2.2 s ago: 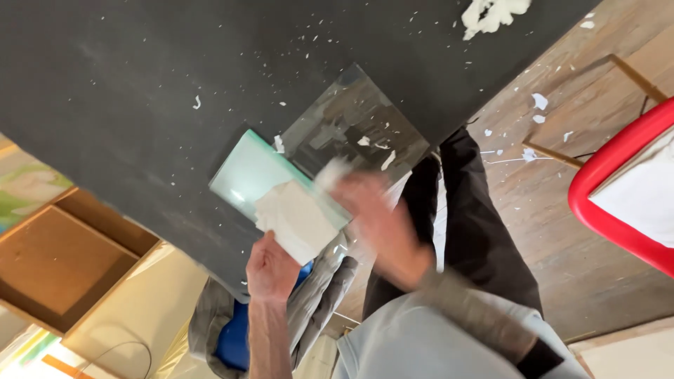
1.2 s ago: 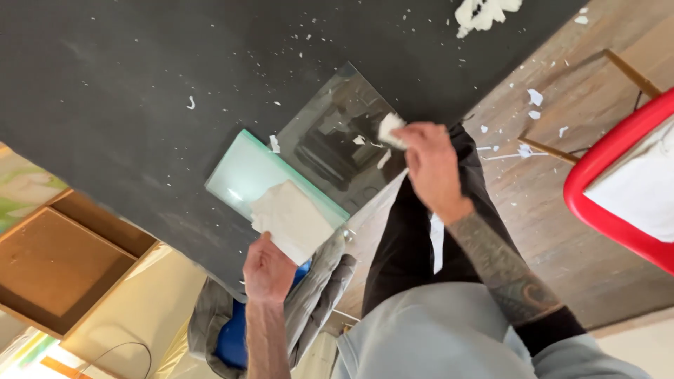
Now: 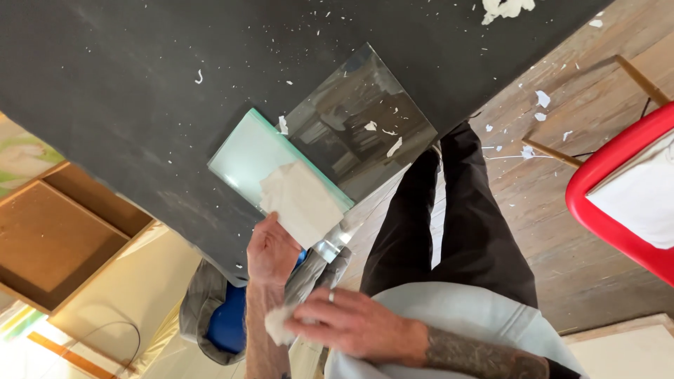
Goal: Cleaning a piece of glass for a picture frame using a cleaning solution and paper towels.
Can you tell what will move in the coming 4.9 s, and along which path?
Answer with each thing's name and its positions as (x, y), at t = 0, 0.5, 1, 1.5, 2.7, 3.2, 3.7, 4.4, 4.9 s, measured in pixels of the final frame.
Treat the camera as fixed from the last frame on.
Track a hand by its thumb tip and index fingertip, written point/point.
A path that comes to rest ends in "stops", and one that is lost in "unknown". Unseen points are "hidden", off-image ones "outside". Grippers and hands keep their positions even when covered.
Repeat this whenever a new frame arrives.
clear glass pane: (342, 142) (337, 141) (330, 161) (334, 168) (335, 196) (327, 192) (323, 188) (307, 197) (295, 194)
flat folded paper towel: (301, 202) (301, 196) (295, 203) (304, 201) (303, 228) (297, 226) (292, 223) (270, 236) (259, 236)
crumpled paper towel: (279, 324) (286, 313) (466, 72) (419, 43) (211, 29) stops
torn crumpled paper towel: (507, 8) (507, 8) (449, 34) (428, 28) outside stops
left hand: (270, 219)/(286, 229) (270, 206)/(290, 188) (268, 213)/(286, 202) (282, 208)/(300, 201) (282, 238)/(301, 234) (276, 236)/(293, 230) (270, 232)/(286, 226) (244, 244)/(261, 237) (231, 241)/(251, 225)
right hand: (328, 311)/(301, 301) (347, 285)/(311, 279) (460, 91)/(464, 69) (443, 64)/(449, 47) (276, 39)/(287, 7) outside outside (505, 176)/(505, 163) (546, 115)/(665, 14)

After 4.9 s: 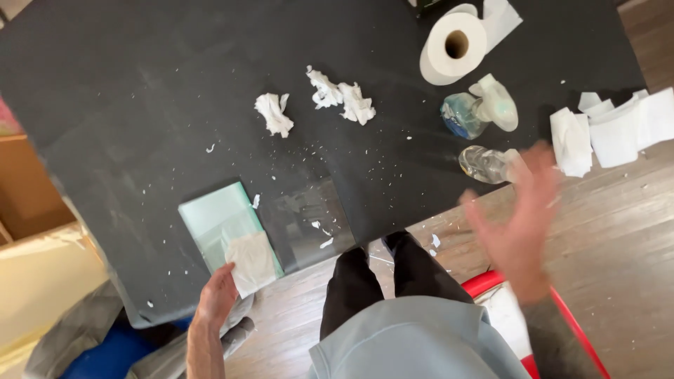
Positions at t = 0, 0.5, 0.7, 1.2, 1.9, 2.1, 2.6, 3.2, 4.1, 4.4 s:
clear glass pane: (290, 232) (303, 232) (316, 232) (332, 220) (334, 214) (334, 215) (322, 222) (297, 229) (336, 209) (346, 205)
flat folded paper towel: (252, 262) (272, 253) (283, 250) (300, 236) (304, 229) (304, 230) (290, 241) (262, 258) (309, 234) (320, 232)
crumpled paper towel: (357, 103) (357, 103) (357, 103) (357, 103) (357, 103) (357, 103) (357, 103) (357, 103) (396, 117) (384, 139)
blue glass cleaner spray bottle: (471, 112) (459, 119) (458, 121) (440, 211) (433, 259) (453, 264) (502, 258) (458, 140) (490, 96) (490, 96)
left hand: (229, 261)/(246, 252) (253, 253)/(266, 247) (264, 247)/(278, 241) (283, 233)/(296, 233) (285, 228)/(297, 223) (283, 229)/(297, 223) (268, 241)/(285, 234) (239, 260)/(256, 253) (287, 238)/(305, 231) (298, 236)/(314, 227)
right hand: (469, 195)/(512, 160) (456, 121)/(468, 99) (449, 118)/(464, 100) (443, 201)/(442, 185) (410, 268)/(410, 251) (430, 273)/(428, 257) (480, 261)/(480, 246) (452, 131)/(463, 111) (413, 132)/(417, 118) (391, 151)/(391, 138)

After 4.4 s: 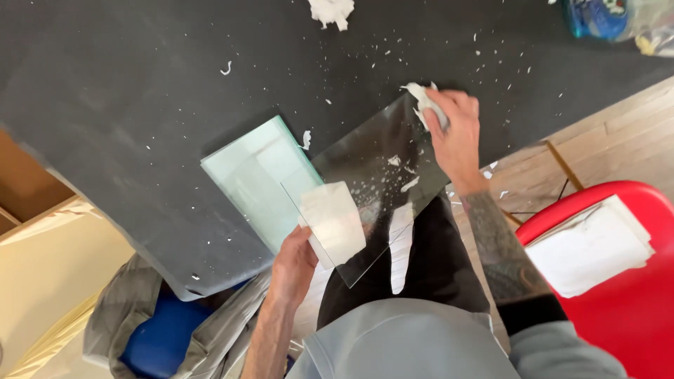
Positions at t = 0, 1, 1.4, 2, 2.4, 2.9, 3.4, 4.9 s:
clear glass pane: (365, 187) (380, 181) (374, 185) (384, 185) (384, 181) (386, 179) (378, 182) (375, 193)
flat folded paper towel: (333, 222) (334, 255) (339, 225) (345, 222) (342, 220) (340, 221) (336, 224) (334, 233)
crumpled paper towel: (425, 103) (316, 203) (425, 150) (480, 155) (305, 292) (432, 204) (489, 180) (459, 151)
left hand: (304, 230)/(325, 214) (302, 231)/(323, 215) (309, 231)/(330, 214) (315, 227)/(338, 214) (310, 228)/(334, 219) (312, 228)/(333, 211) (308, 229)/(327, 214) (305, 235)/(327, 228)
right hand: (428, 113)/(429, 94) (347, 220)/(332, 190) (424, 160)/(416, 139) (465, 158)/(459, 140) (346, 298)/(324, 273) (424, 229)/(416, 204) (468, 192)/(462, 174) (443, 163)/(439, 138)

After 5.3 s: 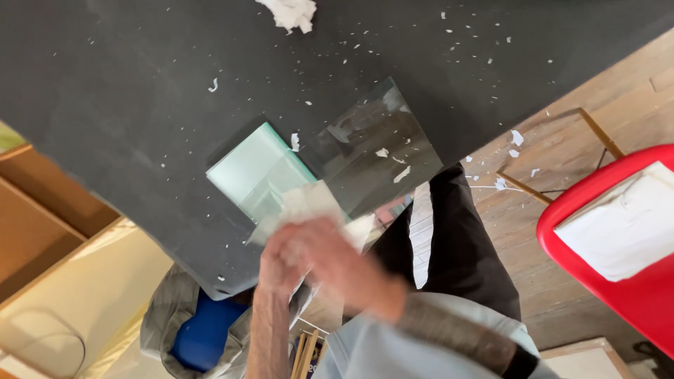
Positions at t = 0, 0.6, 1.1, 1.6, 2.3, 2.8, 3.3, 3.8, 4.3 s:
clear glass pane: (354, 177) (332, 188) (339, 191) (328, 191) (335, 190) (338, 186) (342, 185) (344, 175) (348, 175)
flat folded paper towel: (314, 204) (296, 228) (305, 227) (292, 229) (297, 226) (303, 225) (308, 225) (302, 228) (309, 213)
crumpled paper towel: (268, 228) (184, 279) (340, 110) (327, 158) (373, 107) (363, 95) (372, 94) (286, 206) (247, 251)
left hand: (292, 223)/(312, 214) (253, 254)/(228, 252) (277, 233)/(297, 221) (261, 236)/(285, 221) (268, 235)/(281, 240) (275, 233)/(295, 223) (279, 232)/(303, 218) (276, 232)/(296, 219) (281, 233)/(303, 223)
right hand: (312, 247)/(296, 226) (243, 289)/(212, 269) (356, 122)/(348, 102) (355, 159)/(338, 137) (388, 100)/(393, 82) (382, 114)/(378, 94) (391, 116)/(380, 94) (329, 195)/(315, 179) (291, 272)/(266, 254)

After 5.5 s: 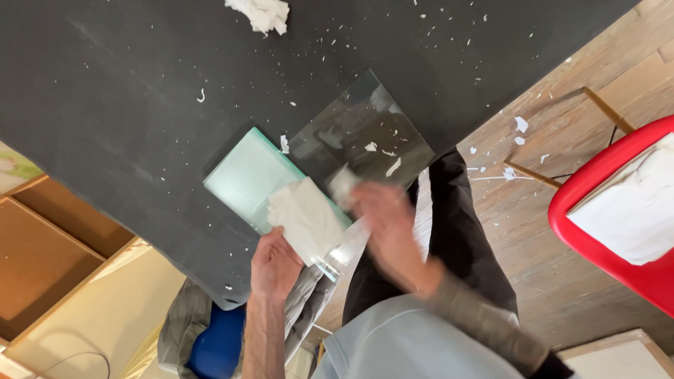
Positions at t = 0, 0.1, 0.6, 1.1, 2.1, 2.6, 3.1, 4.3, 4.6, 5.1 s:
clear glass pane: (339, 174) (341, 171) (337, 165) (326, 191) (306, 228) (322, 204) (344, 180) (339, 179) (339, 177) (348, 178)
flat folded paper towel: (305, 219) (306, 217) (303, 213) (294, 233) (271, 265) (288, 249) (308, 226) (301, 232) (304, 228) (305, 263)
crumpled paper towel: (343, 186) (279, 280) (378, 175) (417, 131) outside stops
thick folded paper towel: hidden hidden hidden hidden outside (542, 146) (396, 84) (311, 128) (374, 72) (248, 201)
left hand: (276, 229)/(296, 217) (277, 230)/(293, 228) (273, 224)/(295, 210) (266, 238)/(284, 235) (247, 268)/(263, 254) (261, 255)/(279, 246) (279, 235)/(294, 239) (269, 245)/(291, 225) (271, 241)/(293, 221) (272, 248)/(294, 226)
right hand: (362, 223)/(350, 202) (313, 296)/(296, 281) (393, 206)/(385, 188) (430, 139)/(429, 123) (667, 21)/outside (543, 154)/(545, 147) (393, 89)/(395, 61) (344, 171)/(318, 146) (377, 91)/(367, 70) (286, 219)/(267, 201)

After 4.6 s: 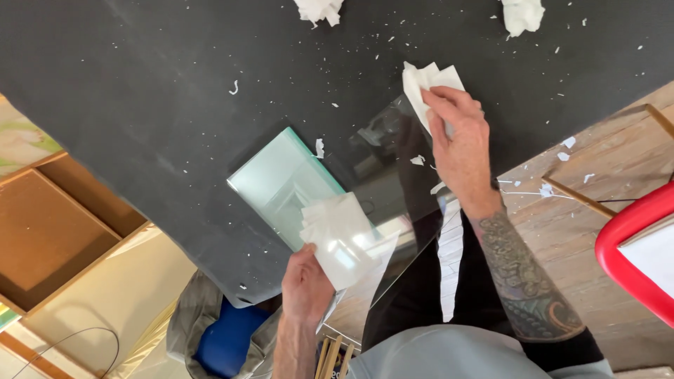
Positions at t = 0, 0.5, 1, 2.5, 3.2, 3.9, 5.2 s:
clear glass pane: (381, 192) (390, 193) (391, 202) (364, 213) (359, 209) (365, 200) (379, 181)
flat folded paper towel: (340, 238) (337, 274) (342, 252) (323, 261) (318, 266) (326, 264) (336, 230)
thick folded paper towel: (432, 93) (295, 208) (392, 119) (370, 147) (343, 203) (322, 235) (437, 153)
left hand: (307, 247)/(330, 230) (308, 254)/(330, 235) (311, 259)/(335, 239) (293, 267)/(316, 251) (283, 270)/(309, 254) (294, 260)/(309, 261) (304, 238)/(326, 220)
right hand: (432, 112)/(425, 90) (328, 230)/(312, 211) (382, 177)/(363, 157) (362, 195)/(351, 179) (371, 221)/(357, 202) (360, 248)/(340, 225) (435, 198)/(422, 178)

